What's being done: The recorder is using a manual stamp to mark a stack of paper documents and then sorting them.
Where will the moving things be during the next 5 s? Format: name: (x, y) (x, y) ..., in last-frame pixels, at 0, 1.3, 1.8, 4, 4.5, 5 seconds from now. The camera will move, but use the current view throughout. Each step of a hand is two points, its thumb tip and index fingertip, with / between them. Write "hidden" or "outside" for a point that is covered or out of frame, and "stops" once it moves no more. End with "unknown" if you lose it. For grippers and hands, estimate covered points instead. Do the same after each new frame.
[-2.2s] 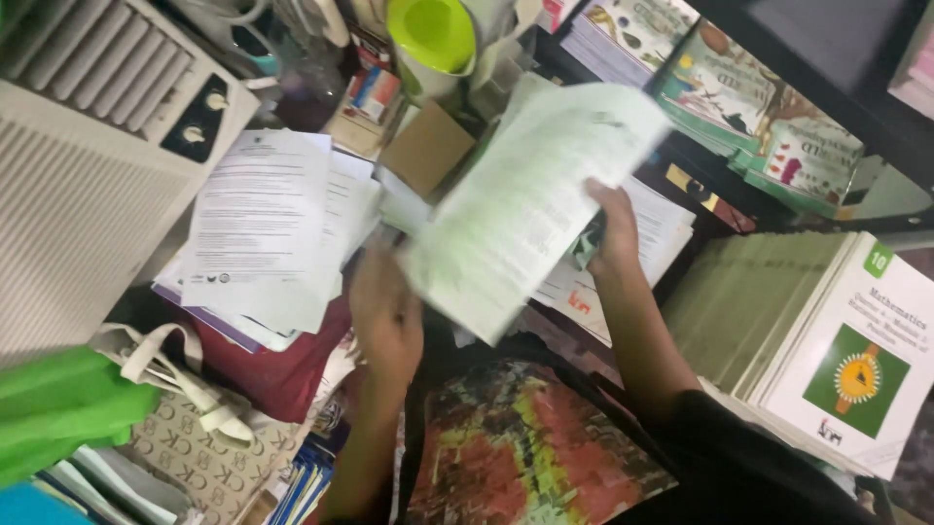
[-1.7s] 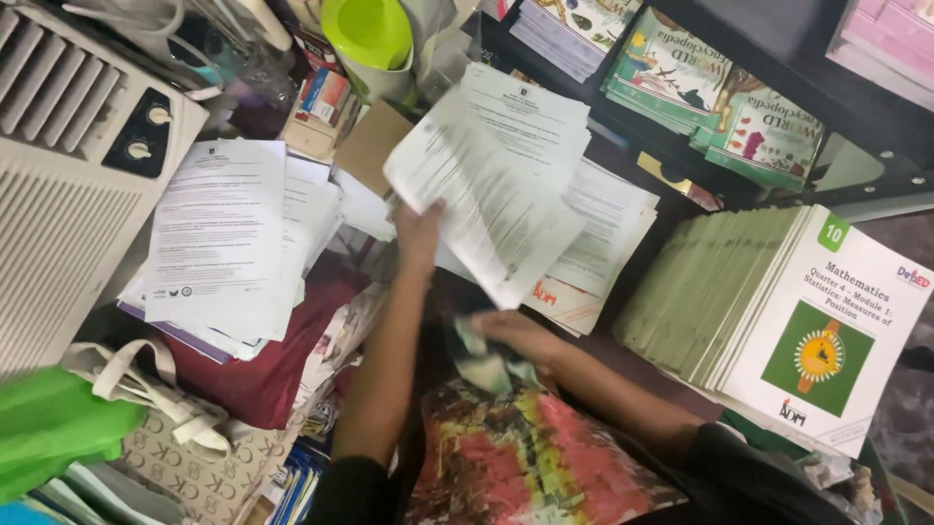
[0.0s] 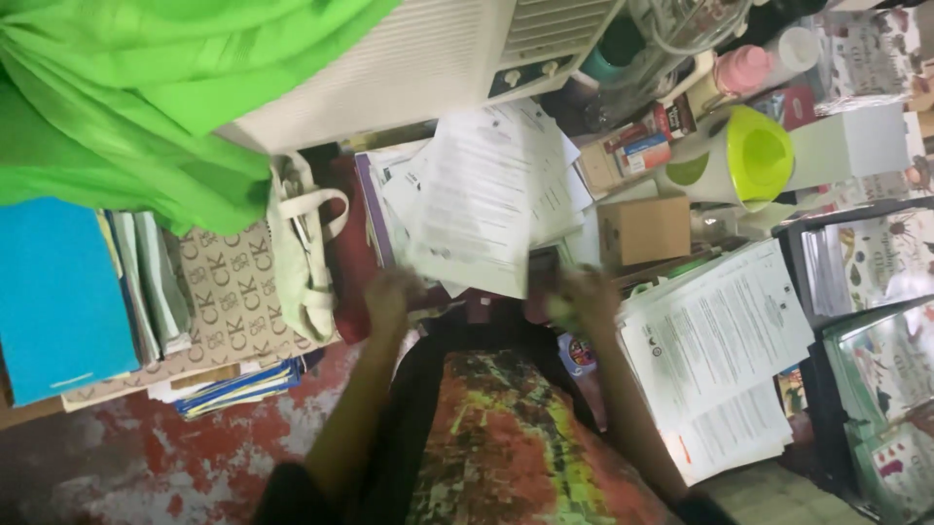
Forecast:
printed white paper sheet: (474, 204) (491, 216) (486, 230) (499, 229) (495, 223) (501, 230)
small dark patterned cloth: (572, 296) (498, 210) (534, 152) (495, 236) (494, 217) (542, 147)
left hand: (392, 279)/(395, 279) (452, 272)/(455, 297) (458, 286)/(465, 305) (482, 299)/(490, 322) (452, 284)/(455, 289) (454, 278)/(462, 302)
right hand: (567, 291)/(567, 277) (486, 222)/(484, 202) (510, 150)/(508, 128) (512, 209)/(492, 204) (487, 244)/(465, 209) (525, 142)/(529, 138)

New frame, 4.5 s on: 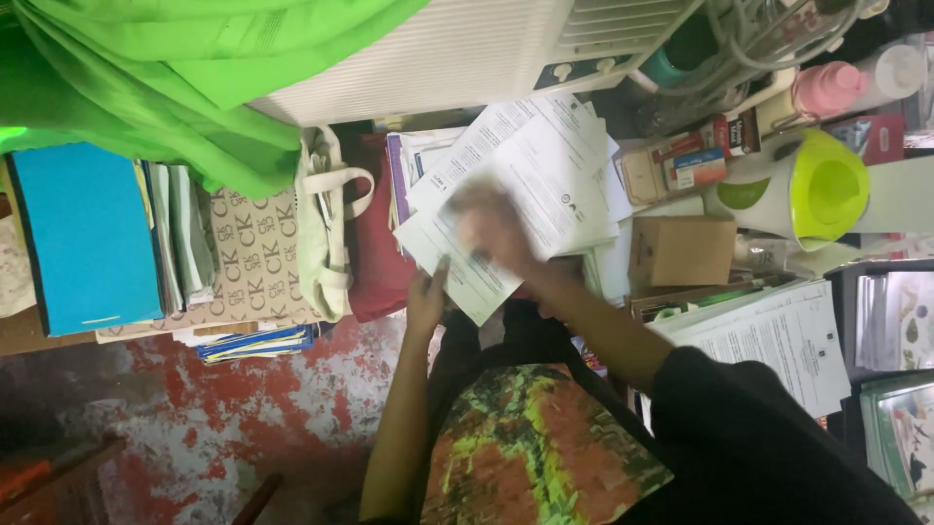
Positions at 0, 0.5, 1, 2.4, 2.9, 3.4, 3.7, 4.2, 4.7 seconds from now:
printed white paper sheet: (496, 219) (498, 228) (506, 228) (474, 220) (485, 211) (475, 225) (483, 223) (493, 232) (522, 246)
small dark patterned cloth: (483, 219) (558, 145) (472, 252) (515, 199) (515, 220) (515, 217) (520, 226) (501, 230) (570, 163)
left hand: (443, 275)/(446, 281) (443, 272)/(449, 296) (456, 292)/(461, 293) (438, 260)/(445, 267) (449, 274)/(454, 286) (444, 280)/(449, 293) (451, 286)/(459, 314) (430, 271)/(434, 290) (450, 274)/(451, 294)
right hand: (471, 246)/(455, 206) (540, 137)/(546, 133) (444, 266)/(435, 241) (507, 196)/(502, 204) (522, 198)/(521, 191) (502, 232)/(499, 236) (501, 226)/(497, 218) (476, 247)/(483, 213) (547, 161)/(547, 135)

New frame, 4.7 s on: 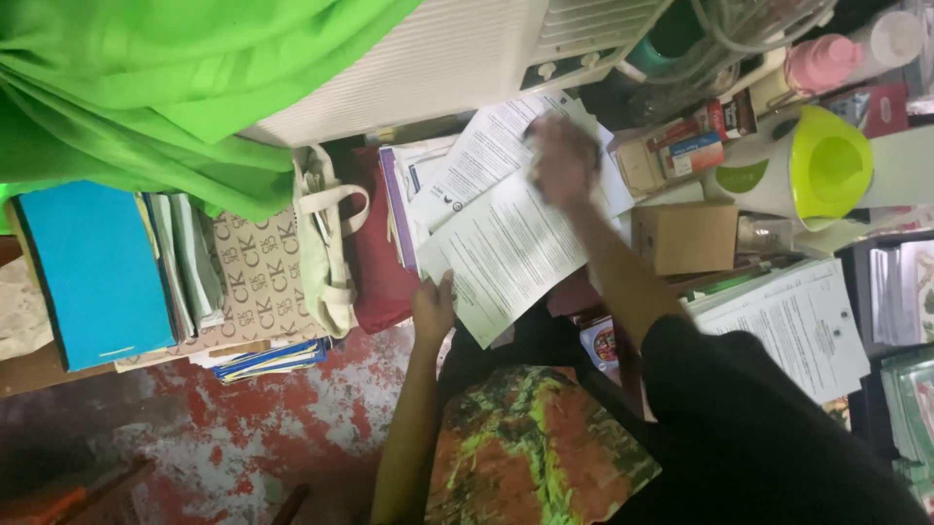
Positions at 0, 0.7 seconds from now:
small dark patterned cloth: (560, 153) (550, 200)
left hand: (448, 275)/(451, 294) (447, 265)/(444, 273)
right hand: (537, 152)/(534, 126) (524, 187)/(524, 160)

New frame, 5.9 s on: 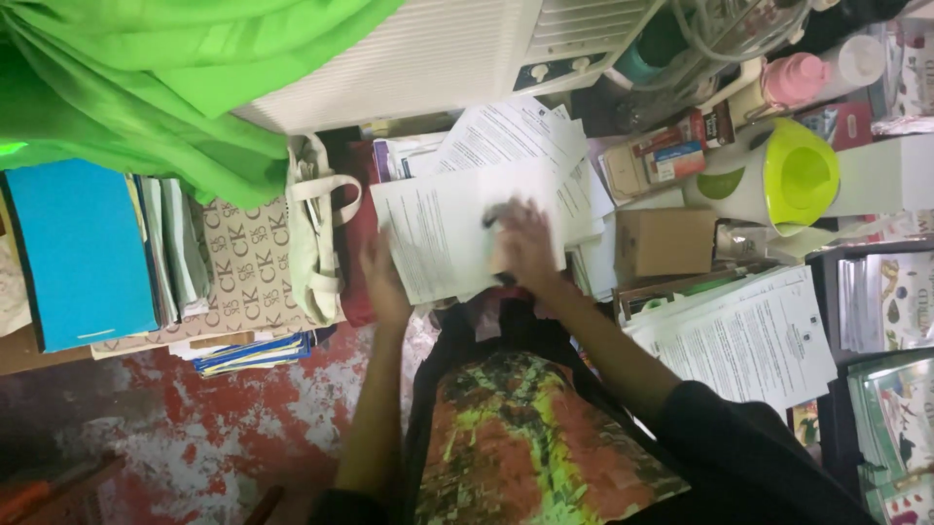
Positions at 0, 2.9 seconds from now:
printed white paper sheet: (467, 229) (494, 209)
small dark patterned cloth: (514, 236) (467, 239)
left hand: (403, 253)/(391, 229) (423, 246)/(427, 256)
right hand: (502, 227)/(495, 202) (452, 245)/(450, 218)

